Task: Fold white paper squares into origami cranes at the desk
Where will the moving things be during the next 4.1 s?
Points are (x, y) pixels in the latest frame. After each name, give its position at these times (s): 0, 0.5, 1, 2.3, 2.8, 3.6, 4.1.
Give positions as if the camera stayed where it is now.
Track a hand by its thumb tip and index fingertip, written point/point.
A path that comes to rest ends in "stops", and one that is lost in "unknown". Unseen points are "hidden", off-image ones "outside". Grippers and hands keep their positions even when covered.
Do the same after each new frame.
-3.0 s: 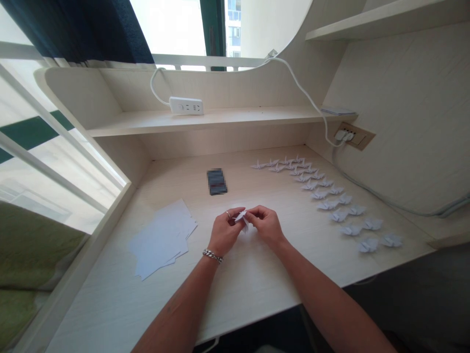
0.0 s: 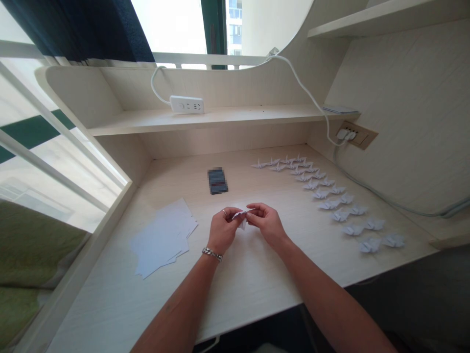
right hand: (246, 214)/(247, 207) (239, 219)/(239, 223) (238, 222)/(239, 223) (248, 211)/(247, 212) (246, 214)/(246, 214) stops

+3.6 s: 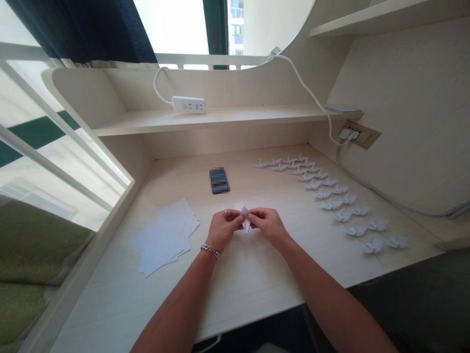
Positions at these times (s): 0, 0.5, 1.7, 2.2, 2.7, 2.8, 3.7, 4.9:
partly folded white paper crane: (246, 219) (246, 221) (249, 227) (247, 224) (247, 215) (247, 216) (249, 213) (253, 211)
left hand: (248, 216)/(245, 217) (249, 218)/(245, 220) (251, 223)/(249, 228) (249, 218)/(246, 223) (249, 216)/(244, 212) (249, 215)/(244, 211) (253, 218)/(245, 213) (255, 225)/(248, 220)
right hand: (246, 214)/(244, 216) (246, 216)/(246, 215) (247, 218)/(250, 213) (248, 213)/(247, 212) (247, 214)/(245, 214) (246, 214)/(244, 214) (249, 209)/(249, 209) (251, 207)/(252, 206)

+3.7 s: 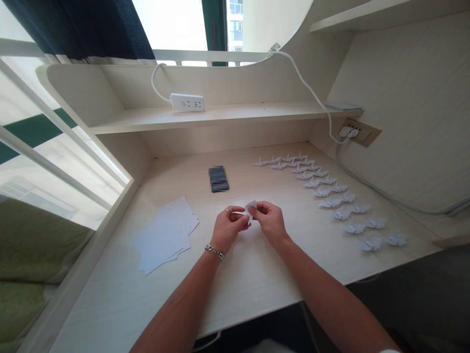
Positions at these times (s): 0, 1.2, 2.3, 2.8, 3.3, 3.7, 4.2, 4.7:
left hand: (252, 216)/(245, 211) (255, 223)/(248, 219) (244, 216)/(243, 214) (246, 214)/(239, 206) (245, 212)/(242, 214) (247, 214)/(247, 216) (244, 217)/(245, 218) (242, 212)/(240, 213)
right hand: (249, 207)/(249, 207) (250, 205)/(251, 205) (251, 211)/(248, 212) (247, 214)/(251, 212) (246, 214)/(248, 209) (248, 209)/(248, 210) (245, 215)/(245, 217) (244, 216)/(245, 219)

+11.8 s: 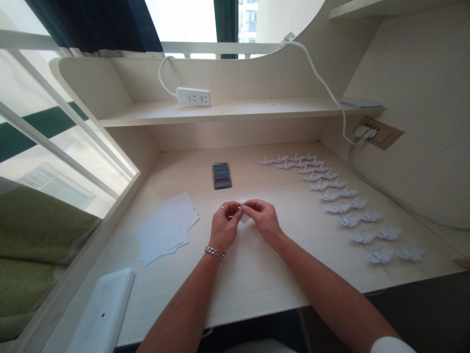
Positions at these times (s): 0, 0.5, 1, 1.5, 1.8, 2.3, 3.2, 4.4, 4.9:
left hand: (244, 211)/(241, 207) (245, 211)/(242, 206) (244, 212)/(242, 205) (244, 212)/(237, 198) (245, 213)/(239, 201) (245, 215)/(241, 203) stops
right hand: (243, 207)/(243, 206) (243, 206)/(244, 205) (244, 205)/(244, 205) (243, 207)/(246, 204) (243, 208)/(248, 205) (243, 207)/(249, 202) (243, 209)/(246, 201) (241, 211)/(243, 207) (240, 212)/(243, 219)

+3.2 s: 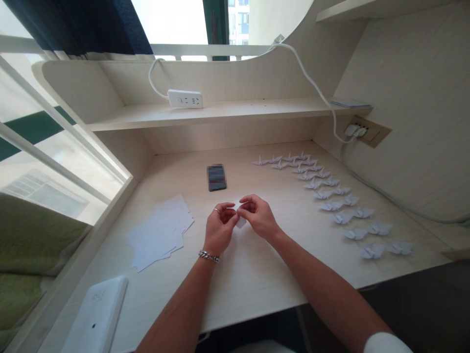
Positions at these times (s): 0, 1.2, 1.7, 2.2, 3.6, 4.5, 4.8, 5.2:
partly folded white paper crane: (240, 216) (238, 216) (237, 217) (237, 214) (240, 205) stops
right hand: (238, 211)/(241, 203) (236, 213)/(238, 209) (236, 214)/(238, 221) (233, 216)/(237, 221) (242, 207)/(243, 199) (239, 212)/(243, 208) stops

